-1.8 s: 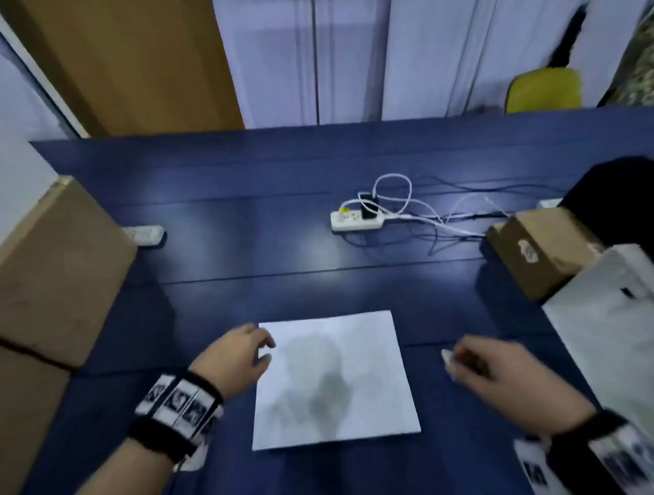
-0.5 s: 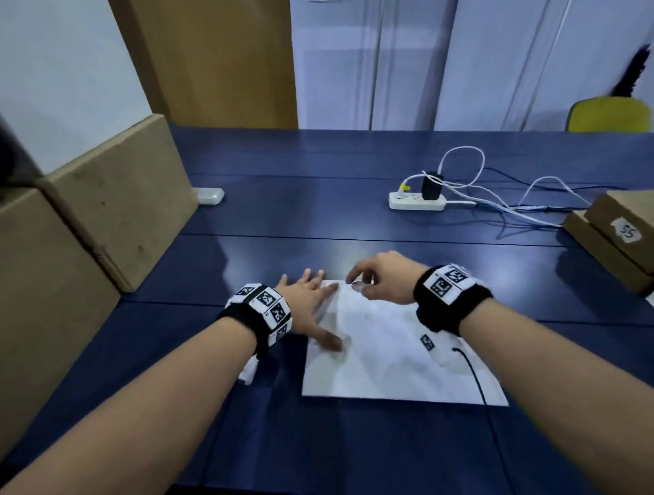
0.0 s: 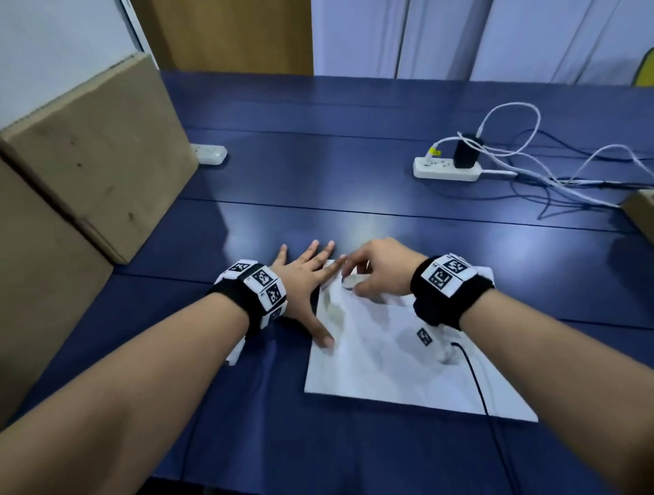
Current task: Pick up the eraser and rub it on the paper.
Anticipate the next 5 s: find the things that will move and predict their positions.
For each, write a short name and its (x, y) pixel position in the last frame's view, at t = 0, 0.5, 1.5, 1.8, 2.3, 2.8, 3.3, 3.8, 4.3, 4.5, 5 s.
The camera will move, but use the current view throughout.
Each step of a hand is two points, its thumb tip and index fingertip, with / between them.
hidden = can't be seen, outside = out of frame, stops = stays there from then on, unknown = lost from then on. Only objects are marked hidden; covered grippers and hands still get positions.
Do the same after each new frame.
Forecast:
small white eraser: (353, 281) (342, 289) (334, 305) (335, 306) (340, 281) (338, 282) (344, 276) (335, 309) (337, 289) (333, 291) (336, 306)
right hand: (354, 291)/(343, 277) (342, 296)/(336, 284) (341, 304)/(329, 291) (345, 304)/(336, 298) (343, 279)/(342, 279) (341, 281)/(341, 282) (345, 274)/(349, 275) (337, 304)/(335, 302) (338, 289)/(338, 286) (338, 288)/(338, 286) (342, 298)/(339, 297)

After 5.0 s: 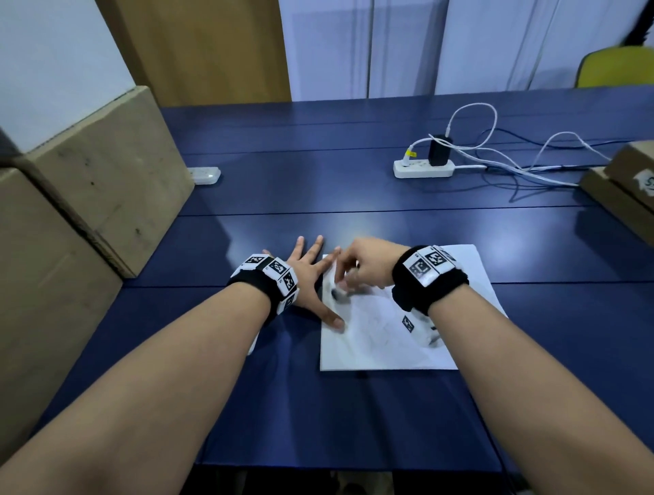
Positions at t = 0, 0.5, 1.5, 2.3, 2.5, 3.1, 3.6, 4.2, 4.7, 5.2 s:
small white eraser: (339, 292) (347, 264) (346, 280) (353, 288) (350, 267) (349, 269) (349, 267) (357, 256) (358, 298) (350, 270)
right hand: (344, 284)/(341, 283) (347, 267)/(346, 264) (350, 274)/(348, 274) (352, 286)/(349, 282) (348, 266)/(347, 261) (350, 267)/(350, 265) (350, 265)/(350, 264) (356, 256)/(359, 259) (358, 292)/(355, 289) (350, 270)/(353, 268)

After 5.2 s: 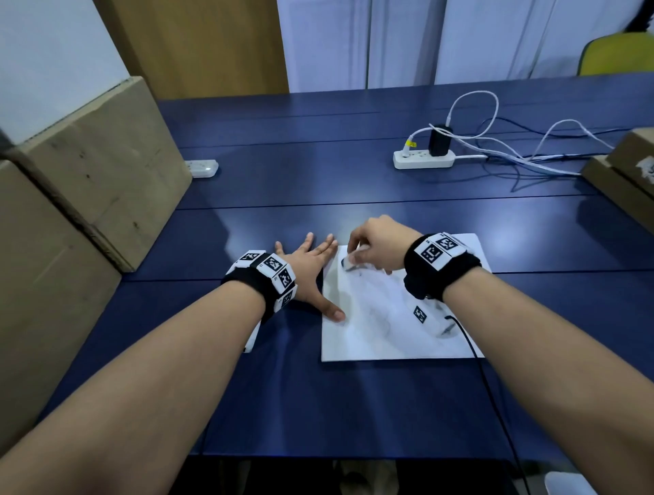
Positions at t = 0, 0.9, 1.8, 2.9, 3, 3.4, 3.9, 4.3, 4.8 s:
small white eraser: (349, 261) (366, 279) (363, 249) (365, 264) (367, 273) (360, 264) (361, 253) (366, 267) (370, 269)
left hand: (341, 321)/(334, 242) (341, 322)/(334, 242) (341, 321)/(340, 242) (354, 305)/(338, 254) (353, 304)/(337, 258) stops
right hand: (350, 261)/(353, 259) (365, 275)/(363, 275) (362, 249)/(362, 250) (366, 263)/(364, 261) (365, 276)/(364, 271) (364, 259)/(360, 259) (365, 248)/(361, 251) (372, 262)/(364, 264) (367, 270)/(370, 264)

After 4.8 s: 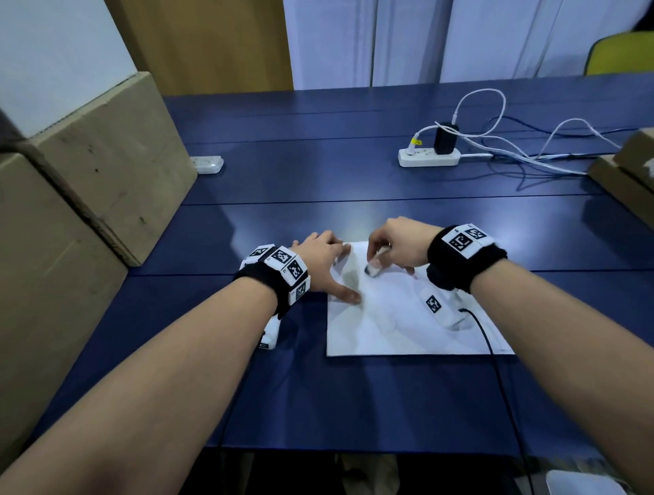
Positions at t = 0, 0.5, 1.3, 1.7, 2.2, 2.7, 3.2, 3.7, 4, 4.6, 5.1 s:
small white eraser: (375, 265) (375, 246) (375, 246) (376, 252) (383, 278) (381, 251) (386, 258) (387, 271) (385, 272) (390, 271) (390, 258)
right hand: (372, 266)/(375, 261) (374, 247)/(379, 247) (375, 246)/(375, 244) (377, 250)/(375, 249) (385, 277)/(381, 276) (382, 251)/(382, 251) (385, 256)/(384, 254) (386, 269)/(385, 269) (384, 270)/(383, 269) (391, 266)/(386, 268) (390, 255)/(388, 260)

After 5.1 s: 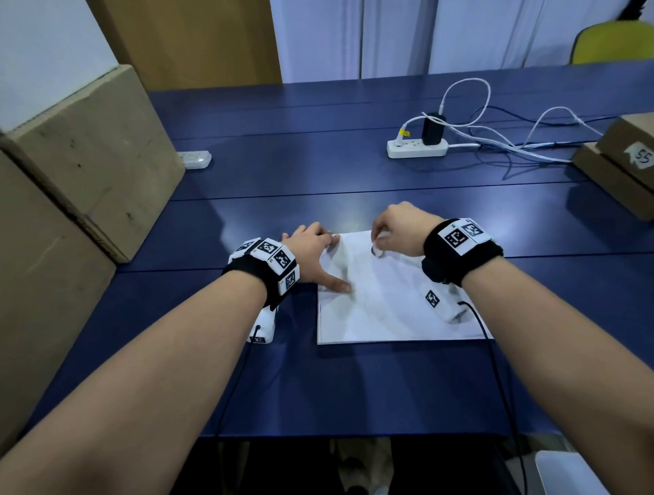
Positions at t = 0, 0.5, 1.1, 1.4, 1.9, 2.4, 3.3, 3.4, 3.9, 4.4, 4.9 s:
small white eraser: (378, 248) (383, 269) (375, 267) (370, 246) (361, 263) (358, 241) (341, 268) (348, 246) (361, 270) (355, 289) (348, 286)
left hand: (350, 289)/(331, 246) (349, 290)/(334, 240) (349, 290)/(333, 243) (340, 300)/(335, 239) (334, 303)/(336, 236) (335, 304)/(331, 235) (336, 305)/(329, 231) (336, 305)/(329, 233) (338, 304)/(332, 240) (328, 342)/(332, 262) (329, 343)/(331, 262)
right hand: (378, 245)/(377, 249) (383, 264)/(379, 267) (374, 260)/(373, 262) (374, 241)/(369, 245) (358, 256)/(356, 258) (357, 235)/(357, 240) (338, 264)/(336, 263) (347, 241)/(345, 241) (362, 265)/(353, 266) (350, 298)/(347, 282) (349, 298)/(342, 284)

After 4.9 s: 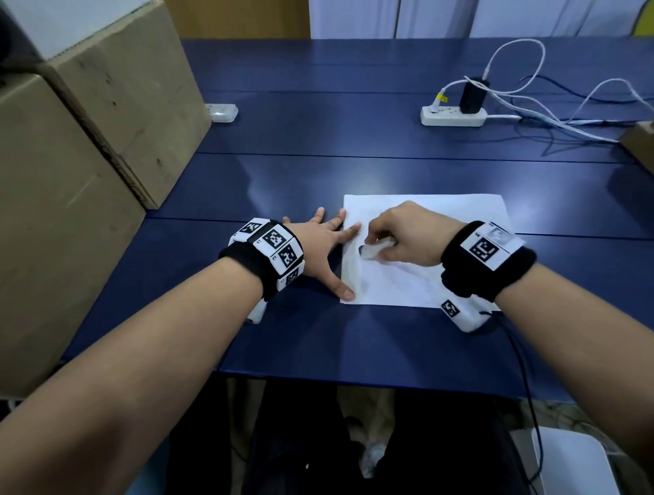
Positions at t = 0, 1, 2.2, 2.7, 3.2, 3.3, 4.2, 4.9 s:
small white eraser: (375, 248) (369, 257) (378, 270) (378, 269) (384, 265) (388, 266) (389, 269) (394, 270)
right hand: (375, 259)/(368, 245) (370, 263)/(361, 252) (379, 278)/(370, 269) (379, 273)/(368, 265) (376, 271)/(380, 266) (380, 275)/(382, 268) (388, 277)/(380, 270) (394, 279)/(386, 273)

